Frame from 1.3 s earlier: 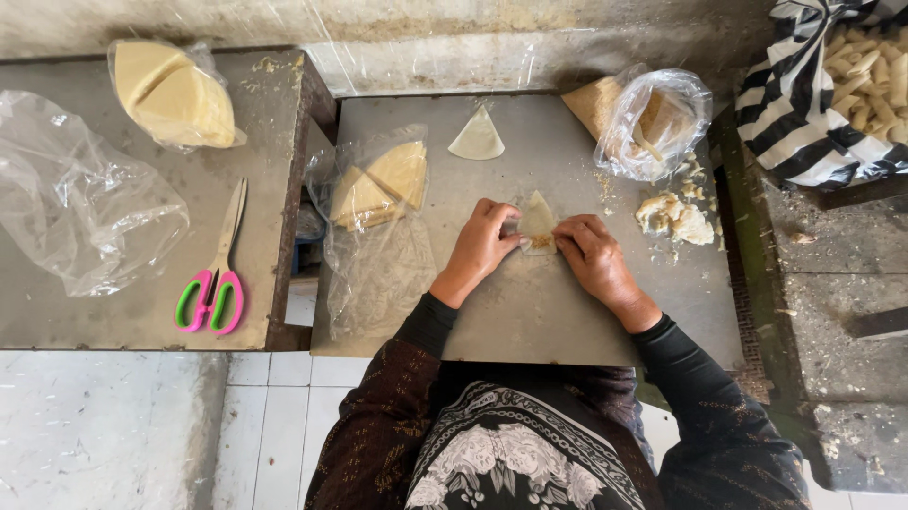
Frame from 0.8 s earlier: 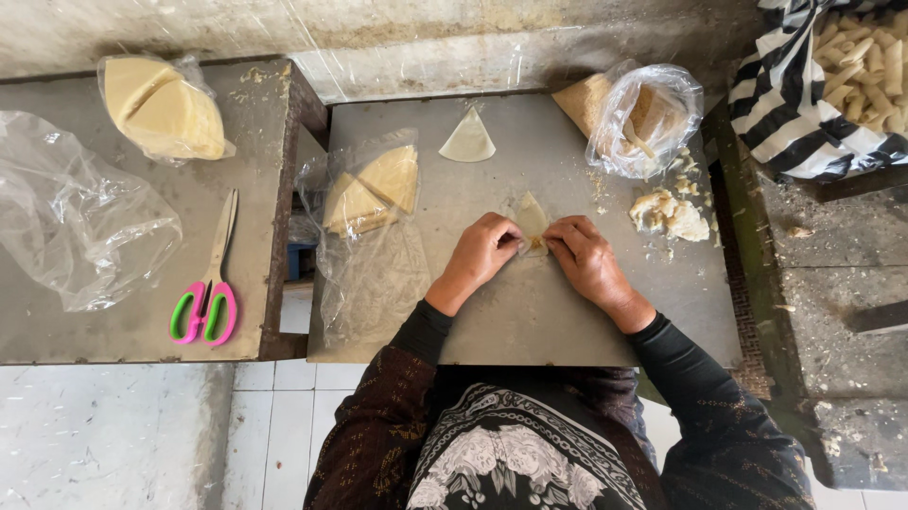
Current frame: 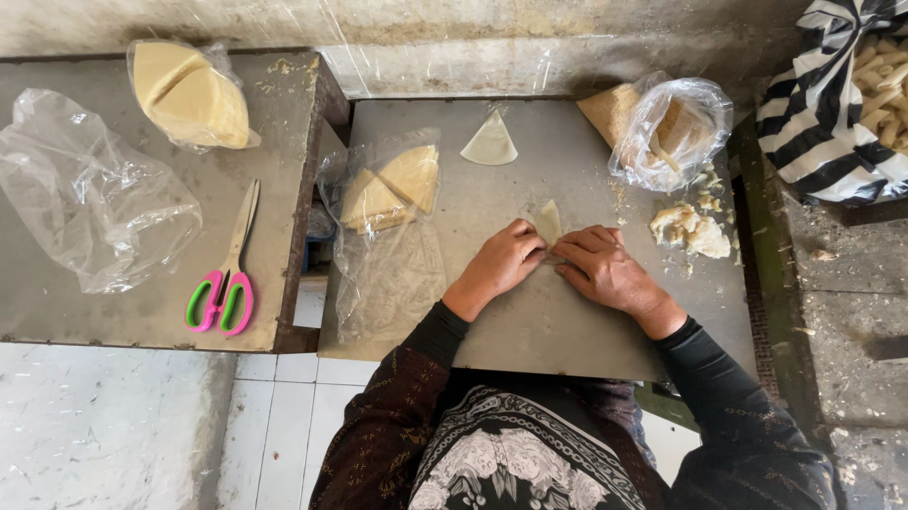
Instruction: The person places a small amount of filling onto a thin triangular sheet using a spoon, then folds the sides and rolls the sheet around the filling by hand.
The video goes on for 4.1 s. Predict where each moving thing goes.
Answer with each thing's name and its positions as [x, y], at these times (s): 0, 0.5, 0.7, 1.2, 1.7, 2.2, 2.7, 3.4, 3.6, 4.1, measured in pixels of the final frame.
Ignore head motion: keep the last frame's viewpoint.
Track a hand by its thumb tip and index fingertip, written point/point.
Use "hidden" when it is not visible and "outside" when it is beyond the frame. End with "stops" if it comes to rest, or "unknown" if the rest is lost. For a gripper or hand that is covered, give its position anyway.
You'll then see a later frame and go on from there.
right hand: [564, 268]/[556, 249] [566, 260]/[566, 240] [576, 252]/[569, 238] [569, 260]/[564, 244] [569, 254]/[561, 238] [561, 250]/[559, 234] [564, 248]/[559, 241] stops

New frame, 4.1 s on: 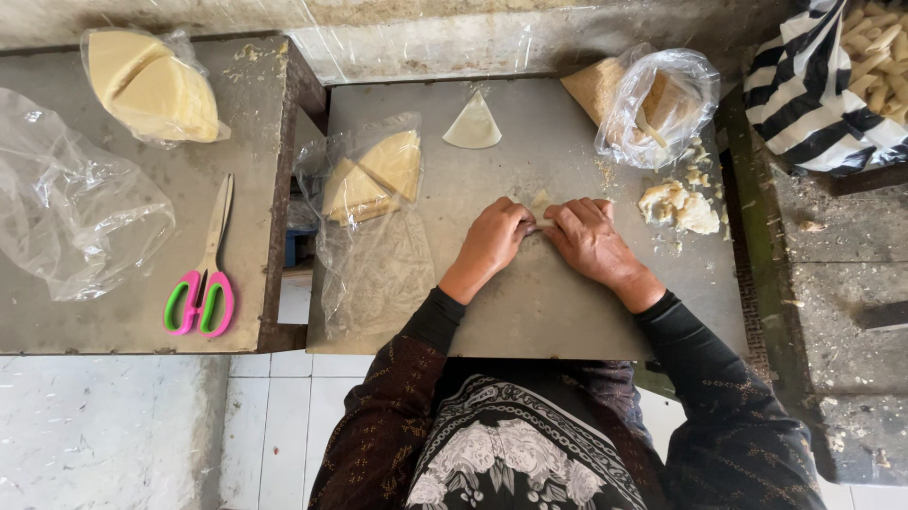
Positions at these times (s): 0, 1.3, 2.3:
thin triangular pastry sheet with filling: [541, 220] [533, 193] [538, 181]
left hand: [532, 226]/[529, 222] [525, 187]/[526, 180] [530, 187]/[528, 178]
right hand: [548, 230]/[547, 219] [553, 205]/[546, 169] [542, 187]/[540, 174]

